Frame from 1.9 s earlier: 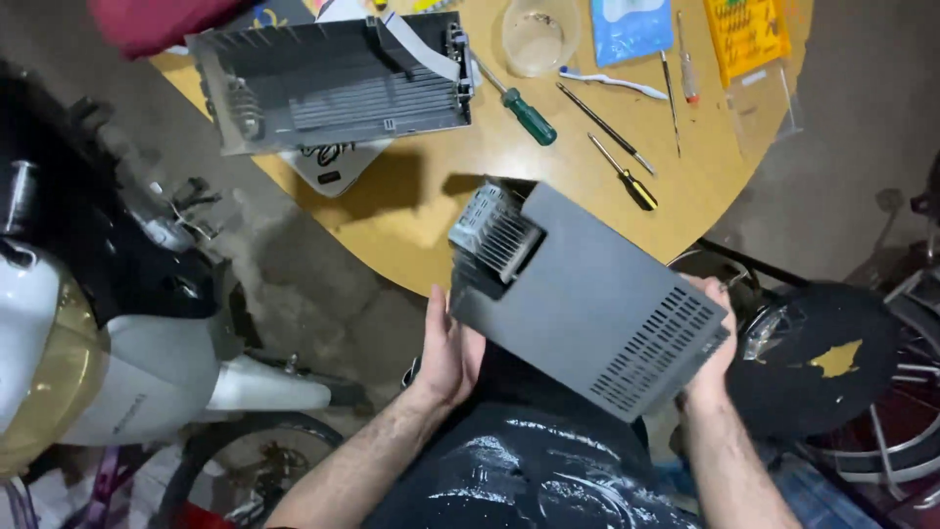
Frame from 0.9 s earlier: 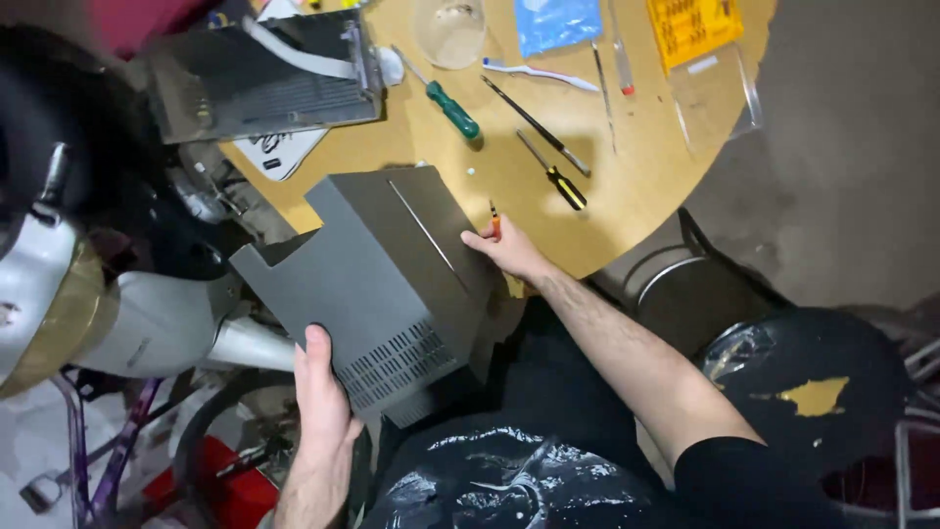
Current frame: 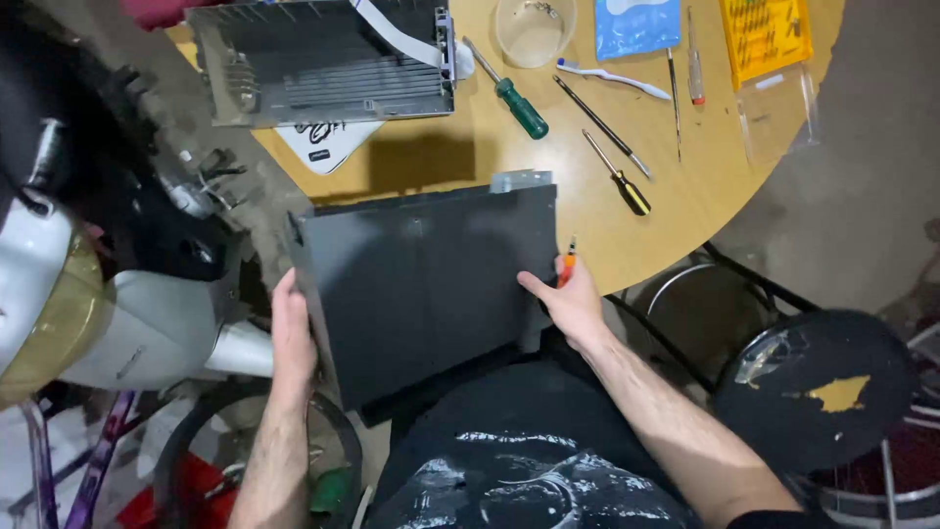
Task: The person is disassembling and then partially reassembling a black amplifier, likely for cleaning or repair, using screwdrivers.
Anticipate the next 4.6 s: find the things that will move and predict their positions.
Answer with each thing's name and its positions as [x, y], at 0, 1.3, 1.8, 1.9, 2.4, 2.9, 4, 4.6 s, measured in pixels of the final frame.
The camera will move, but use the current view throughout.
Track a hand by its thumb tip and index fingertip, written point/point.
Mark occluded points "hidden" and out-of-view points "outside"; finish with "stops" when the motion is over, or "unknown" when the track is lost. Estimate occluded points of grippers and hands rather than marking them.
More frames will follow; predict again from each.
dark grey amplifier case: [426, 294] [460, 226] [466, 234] [466, 234] [461, 222] [458, 217] [475, 197] [552, 160]
orange-handled precision screwdriver: [567, 264] [591, 310] [595, 335] [597, 326] [649, 267] [664, 246] [786, 90] [838, 85]
left hand: [290, 295]/[293, 270] [379, 197]/[355, 166] [533, 328]/[540, 296] [551, 317]/[560, 281] [599, 235]/[588, 185] [597, 224]/[586, 192] [591, 235]/[550, 207] [643, 232]/[612, 211]
right hand: [519, 276]/[556, 277] [564, 314]/[573, 313] [587, 331]/[569, 350] [592, 329]/[578, 340] [636, 269]/[634, 285] [662, 255]/[658, 244] [762, 92]/[768, 84] [819, 81]/[823, 79]

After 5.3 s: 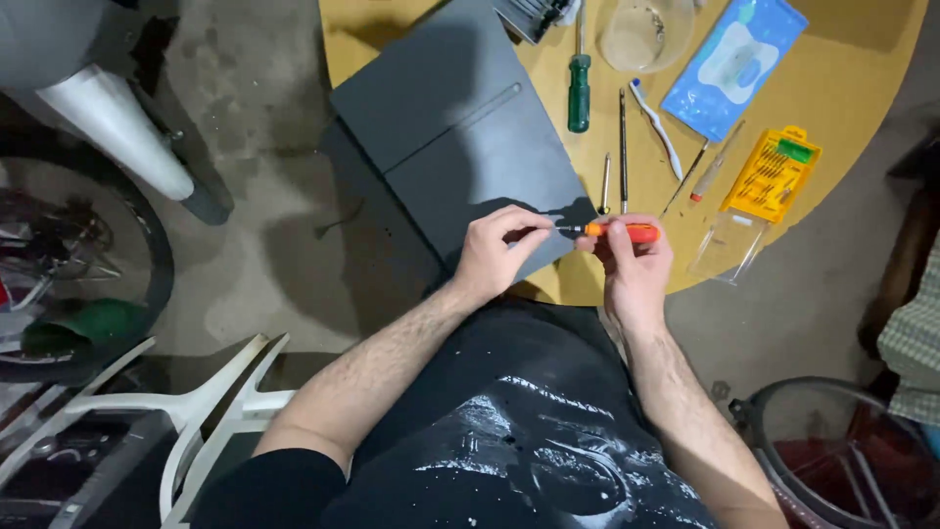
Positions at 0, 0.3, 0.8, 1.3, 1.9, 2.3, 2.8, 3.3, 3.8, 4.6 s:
orange-handled precision screwdriver: [617, 231] [643, 236] [668, 247] [694, 284] [667, 301] [806, 263] [751, 229] [740, 224] [747, 235] [762, 258]
left hand: [547, 229]/[552, 222] [564, 229]/[570, 215] [600, 235]/[605, 220] [602, 266]/[614, 264] [647, 290]/[648, 284] [712, 292]/[726, 272] [733, 284]/[730, 267] [731, 268]/[719, 255] [716, 271]/[706, 258] [767, 275]/[779, 263]
right hand: [614, 223]/[615, 220] [625, 229]/[638, 226] [641, 237]/[658, 236] [661, 274]/[660, 273] [641, 297]/[649, 295] [781, 255]/[780, 258] [740, 236]/[753, 233] [743, 223]/[754, 226] [742, 232]/[747, 233] [723, 263]/[740, 250]

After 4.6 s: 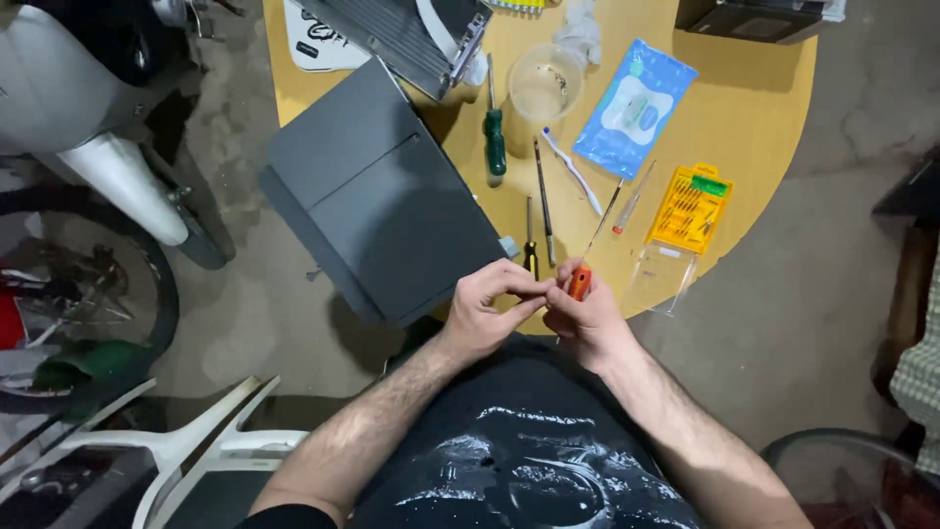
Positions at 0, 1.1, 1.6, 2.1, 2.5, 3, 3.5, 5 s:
orange-handled precision screwdriver: [579, 284] [396, 365] [443, 366] [497, 347] [484, 306] [471, 287] [463, 274] [439, 265]
left hand: [545, 298]/[547, 285] [360, 329]/[370, 328] [406, 339]/[414, 337] [456, 330]/[458, 321] [466, 289]/[456, 286] [462, 275]/[455, 273] [453, 276]/[450, 268] [452, 279]/[451, 241]
right hand: [545, 292]/[563, 279] [400, 377]/[408, 355] [423, 366]/[444, 358] [483, 346]/[489, 333] [484, 311]/[477, 301] [477, 296]/[471, 286] [464, 282]/[478, 280] [447, 282]/[454, 281]

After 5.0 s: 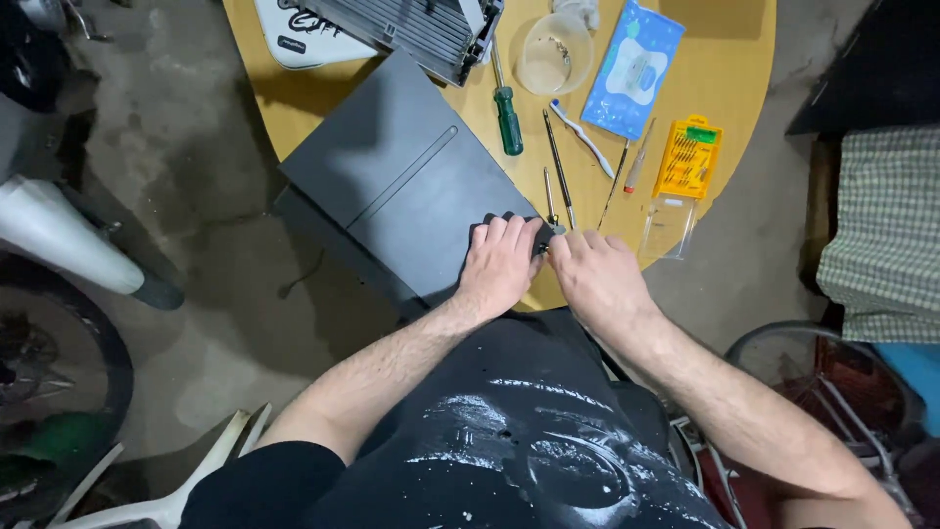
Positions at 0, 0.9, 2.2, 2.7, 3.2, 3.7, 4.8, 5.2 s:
orange-handled precision screwdriver: [546, 247] [551, 251] hidden hidden hidden [585, 275] [579, 159] [590, 204]
left hand: [539, 259]/[538, 221] [537, 258]/[535, 225] [541, 258]/[538, 228] [542, 260]/[538, 230] [547, 255]/[542, 226] [554, 270]/[551, 265] [568, 245]/[571, 228] [566, 219]/[564, 198]
right hand: [561, 262]/[566, 259] [552, 259]/[561, 250] [558, 253]/[564, 255] [552, 271]/[565, 254] [564, 259]/[563, 257] [575, 278]/[572, 262] [572, 163]/[573, 157] [584, 208]/[580, 196]

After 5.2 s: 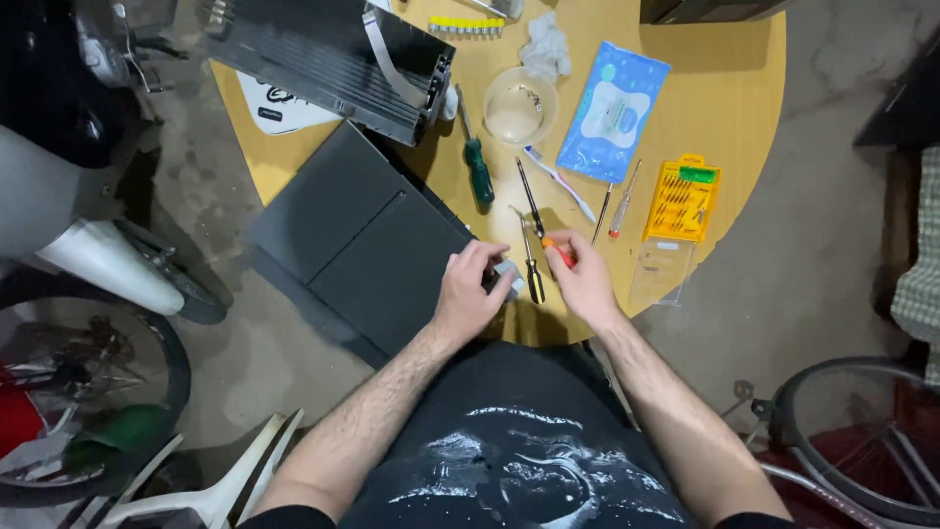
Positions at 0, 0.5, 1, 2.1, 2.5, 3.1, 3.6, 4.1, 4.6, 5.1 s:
dark grey amplifier case: [370, 242] [370, 242] [370, 242] [370, 242] [370, 242] [370, 242] [370, 242] [370, 242] [403, 232] [411, 243]
orange-handled precision screwdriver: [555, 248] [546, 308] [508, 365] [472, 417] [482, 440] [459, 416] hidden hidden hidden hidden
left hand: [512, 272]/[509, 252] [509, 287]/[507, 285] [487, 364]/[473, 361] [428, 404]/[433, 404] [454, 429]/[449, 425] [443, 403]/[444, 399] [382, 390]/[382, 389] [335, 284]/[333, 286] [296, 186]/[315, 201] [282, 203]/[300, 215]
right hand: [548, 253]/[546, 239] [537, 312]/[533, 296] [487, 368]/[492, 360] [460, 421]/[458, 413] [474, 445]/[474, 440] [455, 422]/[441, 400] [373, 397]/[375, 393] [417, 347]/[412, 340] [518, 314]/[506, 306] [527, 307]/[516, 306]

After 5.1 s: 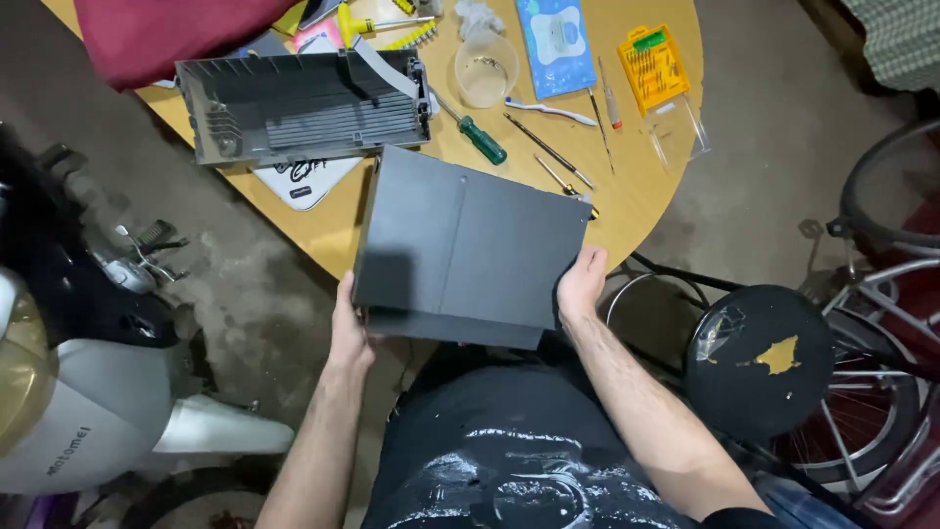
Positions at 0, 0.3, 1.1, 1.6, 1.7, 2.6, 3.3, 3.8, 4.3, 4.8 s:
dark grey amplifier case: [470, 247] [449, 268] [442, 281] [538, 270] [540, 274] [552, 284] [533, 258] [550, 261] [558, 256] [583, 236]
black and yellow screwdriver: [574, 194] [574, 194] [574, 194] [574, 194] [559, 184] [550, 159] stops
left hand: [355, 272]/[368, 282] [346, 294]/[340, 310] [384, 337]/[368, 319] [504, 324]/[484, 306] [510, 327]/[484, 307] [472, 188]/[487, 202] [533, 173]/[492, 186] [635, 184]/[586, 189] [630, 178]/[587, 182] [624, 287]/[629, 277]
right hand: [591, 246]/[581, 255] [570, 253]/[560, 260] [543, 220]/[532, 229] [585, 204]/[573, 212] [575, 187]/[571, 203] [548, 231]/[534, 236] [622, 211]/[609, 215] [642, 237]/[633, 243] [654, 231]/[645, 234] [621, 280]/[615, 289]

